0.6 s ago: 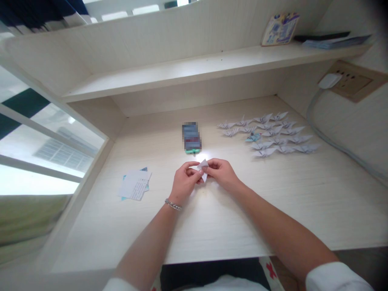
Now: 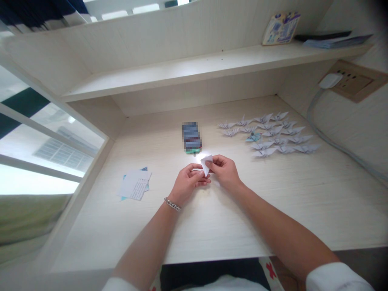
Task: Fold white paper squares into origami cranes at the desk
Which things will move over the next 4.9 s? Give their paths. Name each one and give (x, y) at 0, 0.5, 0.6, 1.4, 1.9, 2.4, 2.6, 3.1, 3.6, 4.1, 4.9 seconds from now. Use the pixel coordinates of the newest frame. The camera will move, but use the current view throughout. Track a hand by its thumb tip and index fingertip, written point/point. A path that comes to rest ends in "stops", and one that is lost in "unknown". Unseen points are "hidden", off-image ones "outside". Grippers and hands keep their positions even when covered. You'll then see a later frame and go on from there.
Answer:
partly folded white origami paper: (206, 165) (206, 165) (206, 165) (203, 172) (201, 173) (202, 166) (203, 166) (201, 169) (199, 173) (202, 175) (201, 170)
left hand: (205, 173)/(204, 169) (207, 173)/(204, 167) (207, 173)/(203, 167) (201, 172)/(200, 168) (199, 170)/(199, 166) (204, 173)/(204, 173) (200, 171)/(200, 173) (200, 171)/(198, 172) (195, 169)/(196, 174) (201, 171)/(200, 175) (196, 170)/(197, 170)
right hand: (208, 162)/(207, 162) (207, 163)/(206, 162) (207, 163)/(206, 162) (203, 171)/(202, 171) (203, 171)/(202, 168) (206, 167)/(210, 163) (204, 170)/(206, 160) (204, 169)/(204, 170) (204, 168)/(202, 171) (202, 169)/(201, 172) (202, 172)/(198, 170)

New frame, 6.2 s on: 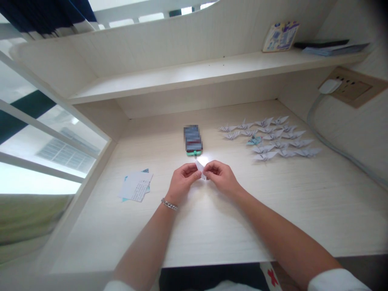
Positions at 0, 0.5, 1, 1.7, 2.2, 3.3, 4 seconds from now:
left hand: (201, 174)/(201, 166) (199, 172)/(198, 172) (199, 173)/(199, 171) (203, 176)/(201, 175) (201, 173)/(199, 170) stops

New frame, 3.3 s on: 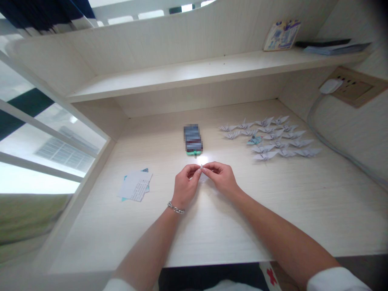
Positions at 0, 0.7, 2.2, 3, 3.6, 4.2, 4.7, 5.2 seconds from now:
right hand: (204, 170)/(202, 168) (204, 171)/(201, 169) (204, 169)/(205, 164) (202, 171)/(202, 168) (202, 172)/(201, 171) (199, 178)/(203, 184) stops

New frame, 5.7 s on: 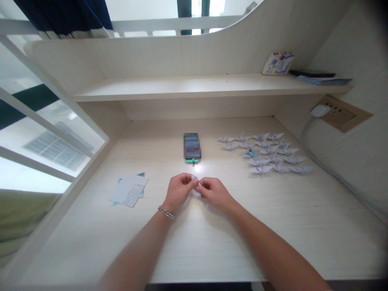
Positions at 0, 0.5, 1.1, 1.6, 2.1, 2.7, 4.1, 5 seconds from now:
left hand: (199, 182)/(198, 182) (199, 181)/(196, 177) (199, 182)/(195, 175) (199, 182)/(195, 175) (199, 183)/(197, 174) (200, 184)/(198, 173) (201, 186)/(198, 181) (199, 182)/(193, 176)
right hand: (197, 187)/(200, 193) (201, 179)/(199, 187) (203, 177)/(202, 175) (202, 179)/(202, 175) (203, 180)/(201, 173) (202, 181)/(201, 172) (201, 181)/(200, 179) (200, 182)/(207, 181)

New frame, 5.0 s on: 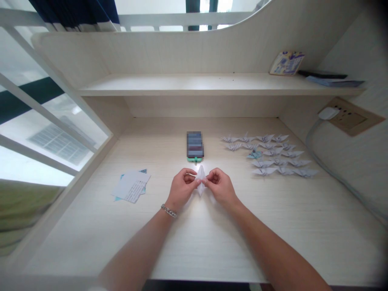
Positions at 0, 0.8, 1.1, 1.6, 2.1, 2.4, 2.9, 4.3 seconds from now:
left hand: (201, 181)/(196, 175) (204, 183)/(203, 176) (199, 179)/(198, 174) (200, 180)/(198, 174) (198, 181)/(199, 178) (201, 181)/(197, 177) (200, 179)/(197, 175) (196, 174)/(196, 174)
right hand: (202, 181)/(209, 180) (202, 179)/(200, 175) (204, 178)/(200, 173) (205, 178)/(208, 175) (205, 178)/(204, 179) (202, 182)/(207, 178) (201, 181)/(204, 174) (205, 176)/(205, 178)

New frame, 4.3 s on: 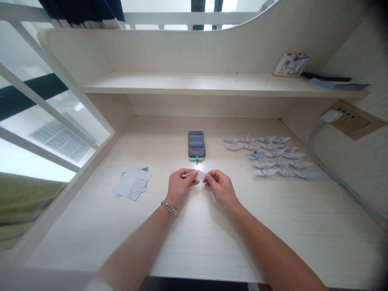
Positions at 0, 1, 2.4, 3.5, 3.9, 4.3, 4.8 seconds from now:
left hand: (198, 173)/(197, 173) (199, 176)/(198, 175) (203, 184)/(200, 172) stops

